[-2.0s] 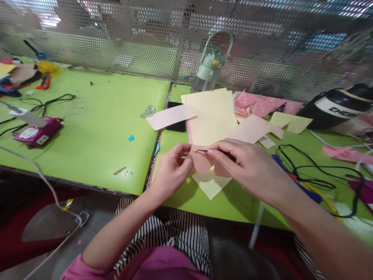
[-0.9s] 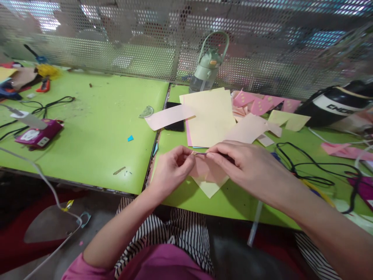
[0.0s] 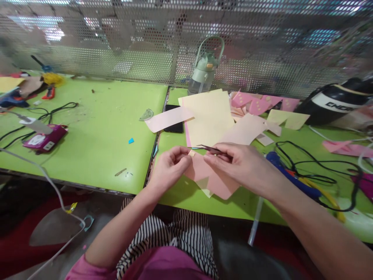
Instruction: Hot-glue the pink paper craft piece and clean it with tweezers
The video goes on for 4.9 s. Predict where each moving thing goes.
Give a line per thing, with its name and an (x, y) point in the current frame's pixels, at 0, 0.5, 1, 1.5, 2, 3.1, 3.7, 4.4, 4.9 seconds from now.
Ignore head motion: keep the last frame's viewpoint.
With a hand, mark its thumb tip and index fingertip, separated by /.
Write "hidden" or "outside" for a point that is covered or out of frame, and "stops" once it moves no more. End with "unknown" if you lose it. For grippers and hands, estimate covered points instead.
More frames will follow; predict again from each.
folded pink paper craft piece: (210, 173) (210, 176) (212, 162) (199, 140) (191, 134) (198, 139) (209, 149) (211, 151) (212, 152)
metal tweezers: (214, 150) (213, 153) (234, 139) (257, 185) (231, 175) (230, 178) (230, 178) hidden hidden
blue hot glue gun: (288, 175) (288, 175) (288, 175) (288, 175) (288, 175) (282, 172) (266, 176) (235, 182) (237, 184)
left hand: (191, 155)/(193, 157) (196, 154)/(195, 160) (198, 155)/(197, 157) (182, 146)/(180, 144) (176, 142)/(173, 141) (183, 146)/(181, 142) (194, 152)/(197, 148) (197, 157)/(202, 149) (196, 157)/(203, 148)
right hand: (204, 154)/(212, 163) (203, 157)/(212, 166) (225, 143)/(220, 147) (260, 184)/(256, 190) (233, 175)/(229, 177) (283, 178)/(285, 170) unknown

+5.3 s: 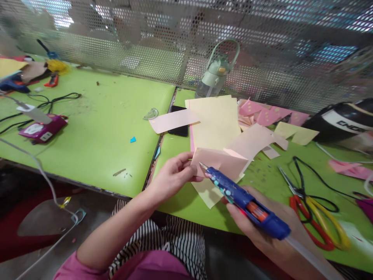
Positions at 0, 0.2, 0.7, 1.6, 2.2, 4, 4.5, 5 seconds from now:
folded pink paper craft piece: (219, 162) (219, 162) (219, 162) (218, 162) (218, 162) (217, 162) (219, 165) (211, 153)
left hand: (203, 166)/(210, 158) (203, 165)/(209, 159) (203, 164)/(209, 162) (203, 165)/(209, 163) (203, 166)/(209, 164) (204, 165)/(210, 162) (203, 167)/(209, 159) (194, 157)/(195, 148)
right hand: (229, 201)/(230, 200) (229, 201)/(227, 197) (227, 199)/(226, 194) (227, 200)/(234, 206) (228, 198)/(233, 204) (228, 199)/(234, 207) unknown

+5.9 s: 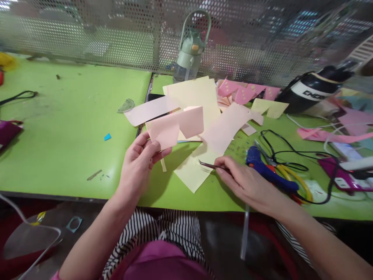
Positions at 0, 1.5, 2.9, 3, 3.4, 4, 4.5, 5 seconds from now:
folded pink paper craft piece: (176, 127) (178, 127) (183, 131) stops
metal tweezers: (213, 166) (199, 164) (196, 168) (196, 168) (197, 167) (198, 166) (200, 165) (209, 162)
left hand: (161, 139)/(161, 128) (161, 140)/(161, 129) (166, 141)/(167, 132) stops
right hand: (217, 168)/(216, 169) (205, 166)/(206, 170) (203, 172)/(203, 170) (203, 170)/(204, 170) (205, 168)/(204, 172) (203, 167)/(205, 170) (209, 167)/(206, 171) (214, 165)/(216, 171)

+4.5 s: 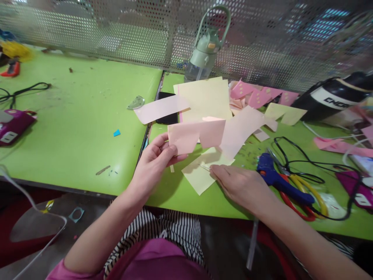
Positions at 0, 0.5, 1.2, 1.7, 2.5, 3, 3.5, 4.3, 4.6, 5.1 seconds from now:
folded pink paper craft piece: (197, 134) (198, 134) (197, 135) (198, 134) (197, 134) (197, 134) (199, 138) stops
metal tweezers: (209, 169) (220, 167) (219, 168) (216, 167) (216, 166) (215, 166) (224, 175) (217, 185) (225, 181) (228, 188)
left hand: (178, 144)/(180, 134) (179, 143)/(179, 133) (179, 143)/(180, 133) (179, 143)/(179, 133) (179, 143)/(179, 133) (179, 143)/(179, 133) (182, 146)/(185, 136) (184, 148)/(187, 138) (184, 148)/(186, 136) (181, 147)/(184, 137)
right hand: (218, 171)/(215, 175) (224, 170)/(225, 177) (223, 166)/(226, 178) (219, 164)/(222, 176) (218, 164)/(221, 175) (217, 164)/(221, 176) (234, 183)/(226, 178) (218, 181)/(222, 191) (226, 182)/(227, 188) (220, 191)/(207, 181)

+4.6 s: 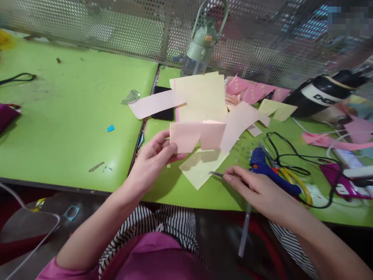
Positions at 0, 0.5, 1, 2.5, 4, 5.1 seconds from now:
folded pink paper craft piece: (198, 135) (196, 134) (188, 126) (188, 131) (193, 132) (195, 135)
metal tweezers: (220, 175) (223, 181) (215, 163) (201, 163) (195, 155) (210, 163)
left hand: (180, 142)/(182, 131) (178, 141)/(180, 131) (171, 136)/(172, 125) (174, 139)/(174, 126) (180, 139)/(174, 124) (182, 142)/(181, 131)
right hand: (221, 176)/(222, 181) (215, 184)/(203, 175) (216, 162)/(220, 171) (203, 161)/(209, 172) (196, 155)/(200, 165) (212, 162)/(213, 172)

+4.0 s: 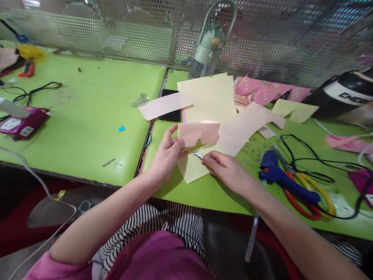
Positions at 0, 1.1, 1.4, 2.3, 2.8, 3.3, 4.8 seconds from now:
folded pink paper craft piece: (199, 133) (200, 136) (197, 137) (205, 142) (205, 144) (202, 143) (217, 161)
metal tweezers: (200, 156) (214, 164) (206, 163) (205, 166) (202, 167) (205, 167) (212, 165)
left hand: (185, 140)/(180, 125) (187, 142)/(187, 132) (185, 143)/(181, 131) (188, 146)/(186, 133) (189, 148)/(184, 133) (187, 147)/(181, 133) (201, 163)/(207, 158)
right hand: (201, 156)/(205, 166) (216, 162)/(218, 173) (207, 161)/(213, 172) (206, 164)/(210, 176) (204, 164)/(206, 175) (207, 166)/(213, 177) (215, 164)/(224, 177)

